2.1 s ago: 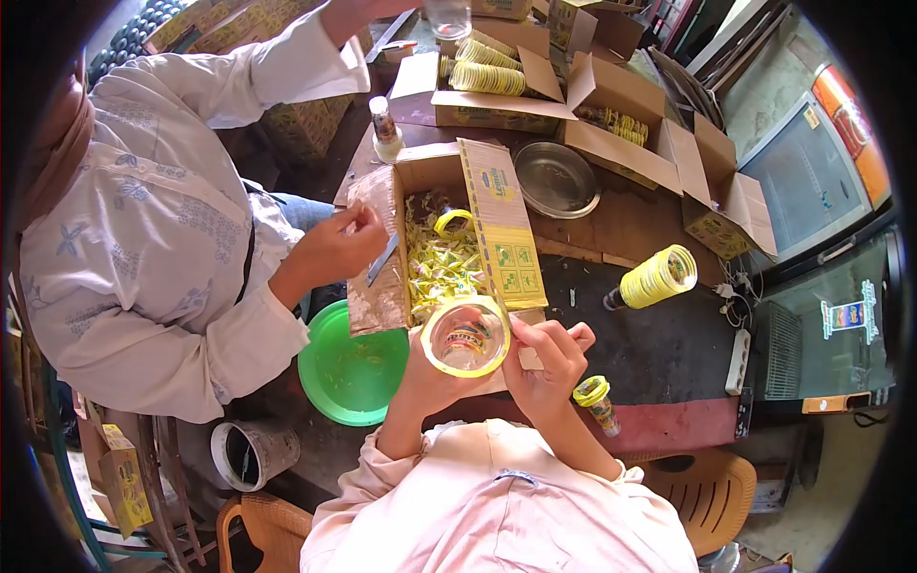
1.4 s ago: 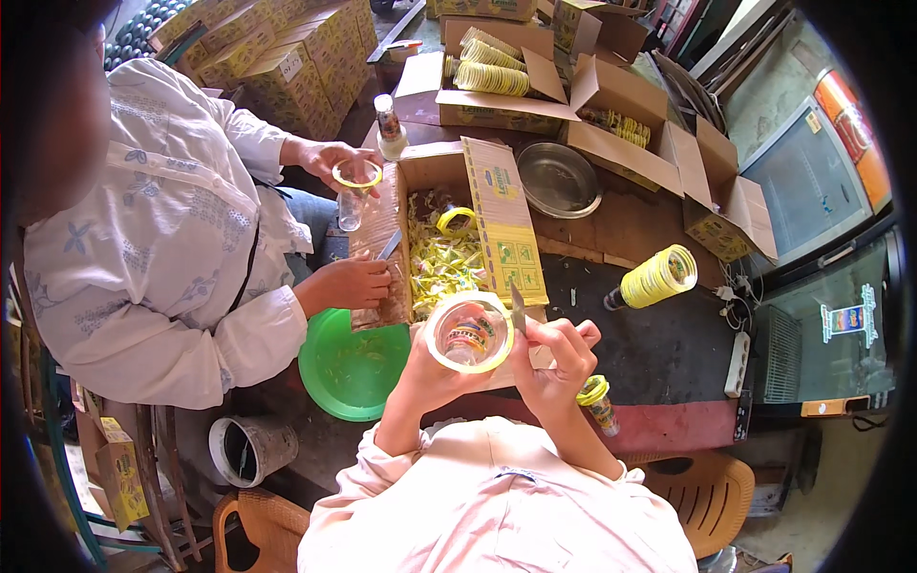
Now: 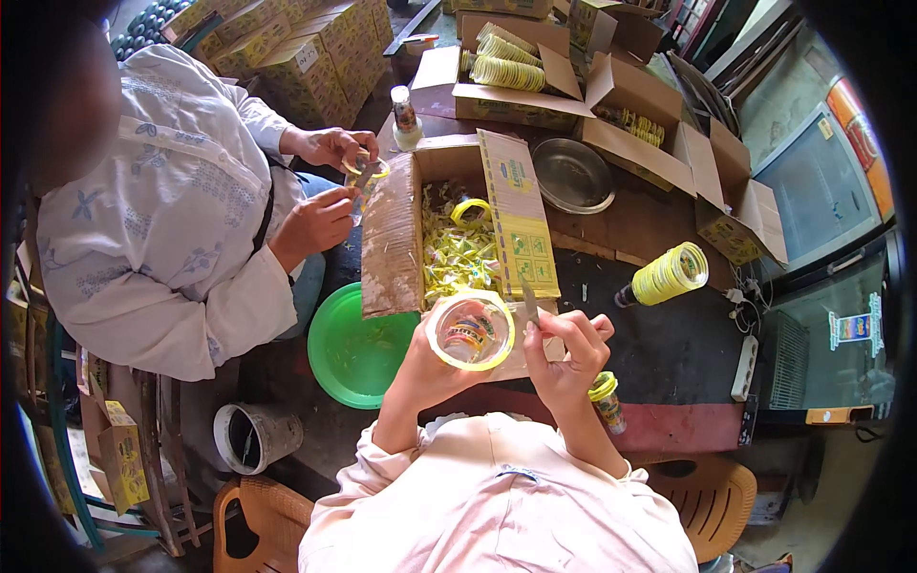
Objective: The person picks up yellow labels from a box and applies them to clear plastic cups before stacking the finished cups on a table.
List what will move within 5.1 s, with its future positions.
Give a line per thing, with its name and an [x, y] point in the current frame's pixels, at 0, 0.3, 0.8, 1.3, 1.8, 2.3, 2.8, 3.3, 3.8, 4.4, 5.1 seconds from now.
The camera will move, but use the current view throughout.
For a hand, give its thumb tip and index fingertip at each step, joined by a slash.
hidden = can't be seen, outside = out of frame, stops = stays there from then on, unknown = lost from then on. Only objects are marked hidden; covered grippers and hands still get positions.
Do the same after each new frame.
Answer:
clear plastic cup with yellow rim: [470, 331] [475, 335] [483, 343] [480, 338] [483, 319] [486, 323] [487, 333] [490, 337] [492, 345] [483, 341] [484, 340]
left hand: [495, 364]/[481, 309] [498, 368]/[486, 308] [504, 377]/[496, 320] [503, 381]/[499, 322] [509, 349]/[491, 298] [511, 352]/[490, 300] [505, 362]/[485, 308] [502, 369]/[487, 306] [505, 379]/[495, 313] [505, 367]/[493, 312] [506, 368]/[492, 304]

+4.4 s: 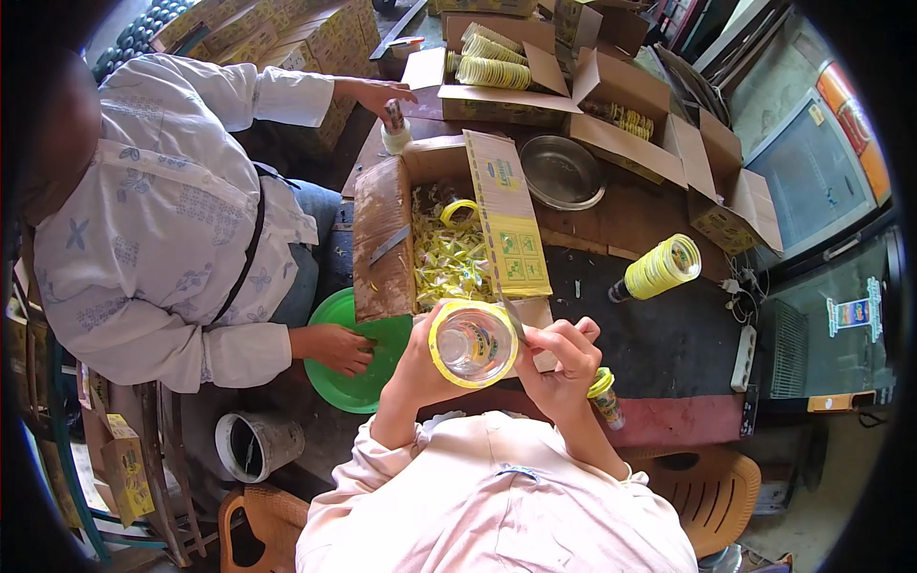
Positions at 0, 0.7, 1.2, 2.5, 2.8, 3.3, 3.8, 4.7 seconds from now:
left hand: [495, 370]/[481, 316] [496, 371]/[480, 308] [490, 362]/[468, 307] [493, 363]/[477, 308] [499, 372]/[482, 309] [502, 368]/[482, 313] [504, 384]/[487, 314] [498, 363]/[449, 292]

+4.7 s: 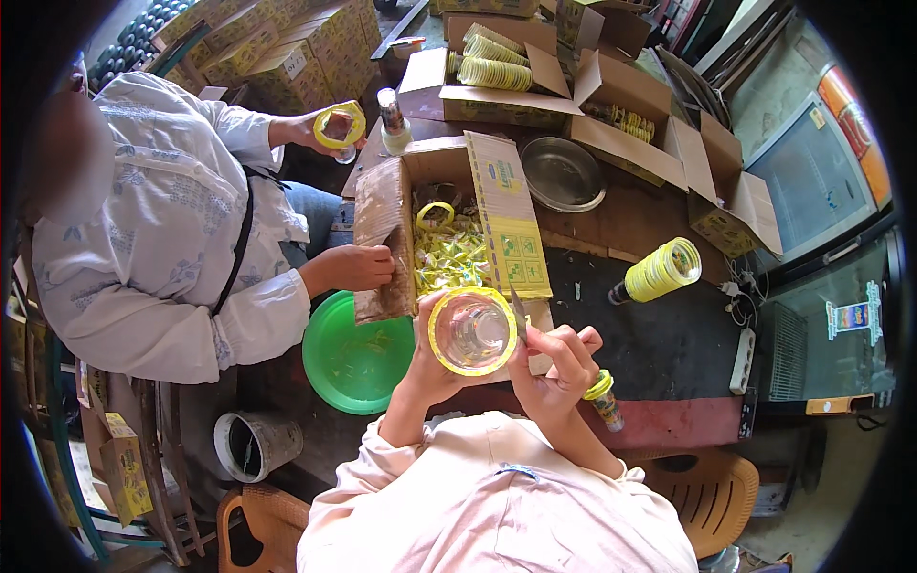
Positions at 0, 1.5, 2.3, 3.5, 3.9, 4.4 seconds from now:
clear plastic cup with yellow rim: [473, 332] [469, 336] [476, 346] [477, 352] stops
left hand: [497, 365]/[448, 293] [496, 378]/[461, 296] [498, 385]/[469, 308] [494, 393]/[476, 313] [493, 394]/[479, 316] [499, 402]/[488, 319]

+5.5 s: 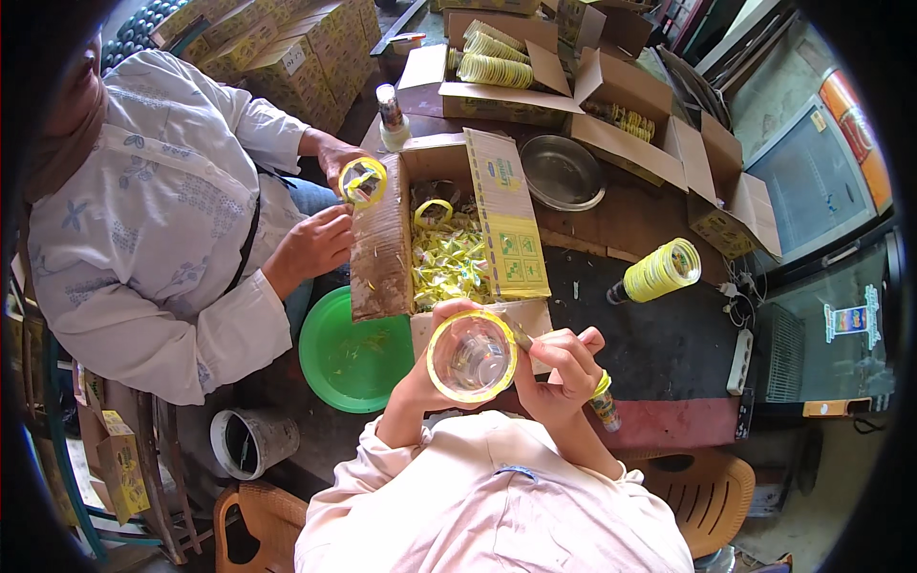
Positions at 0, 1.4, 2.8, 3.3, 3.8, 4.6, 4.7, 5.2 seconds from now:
clear plastic cup with yellow rim: [471, 357] [475, 359] [444, 328] [446, 326] [443, 328] [389, 343] [385, 346] [376, 351]
small metal knife blade: [520, 337] [523, 322] [477, 292] [487, 280] [498, 284] [520, 312] [499, 343] [498, 319]
left hand: [495, 400]/[490, 319] [491, 414]/[495, 325] [463, 363]/[438, 287] [471, 357]/[446, 291] [468, 352]/[436, 292] [421, 366]/[392, 319] [422, 368]/[389, 319] [413, 370]/[375, 319]
right hand: [513, 346]/[522, 347] [517, 331]/[533, 339] [493, 320]/[493, 281] [504, 312]/[507, 272] [510, 314]/[517, 279] [540, 319]/[532, 304] [524, 342]/[514, 327] [513, 332]/[507, 314]

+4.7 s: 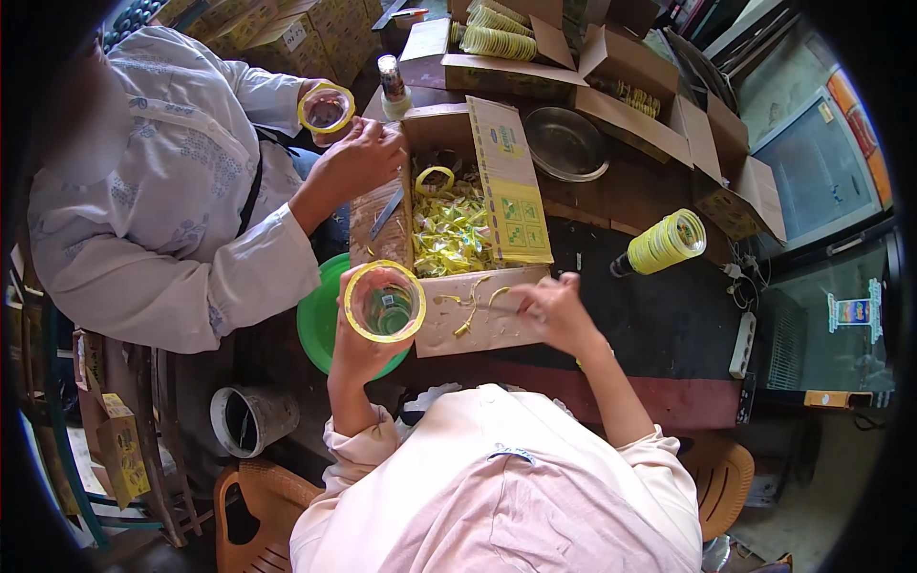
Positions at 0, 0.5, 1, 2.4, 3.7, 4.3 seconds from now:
clear plastic cup with yellow rim: [384, 304] [374, 308] [371, 308] [459, 323] [457, 344] [425, 331]
small metal knife blade: [502, 308] [501, 284] [492, 283] [486, 277] [501, 277] [505, 277]
left hand: [422, 328]/[389, 276] [413, 329]/[374, 274] [409, 328]/[369, 275] [484, 350]/[453, 278] [478, 383]/[471, 312] [430, 366]/[444, 291]
right hand: [528, 308]/[518, 291] [517, 297]/[510, 278] [507, 298]/[504, 277] [485, 298]/[497, 296] [502, 292]/[509, 295] [482, 226]/[496, 239]

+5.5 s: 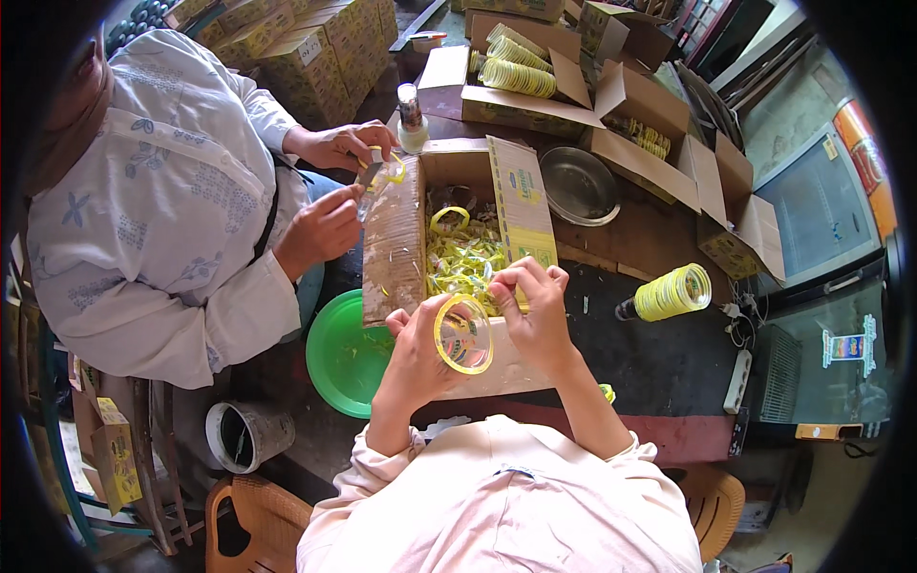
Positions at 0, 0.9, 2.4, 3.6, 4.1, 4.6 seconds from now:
clear plastic cup with yellow rim: [461, 335] [464, 347] [451, 344] [439, 393] [448, 434] [464, 445]
left hand: [486, 359]/[455, 299] [479, 373]/[458, 314] [473, 372]/[450, 314] [395, 348]/[467, 342] [430, 406]/[487, 388] [450, 399]/[497, 406]
right hand: [486, 294]/[493, 288] [481, 309]/[483, 306] [452, 319]/[461, 309] [492, 305]/[499, 298] [490, 419]/[494, 412] [507, 407]/[511, 404]

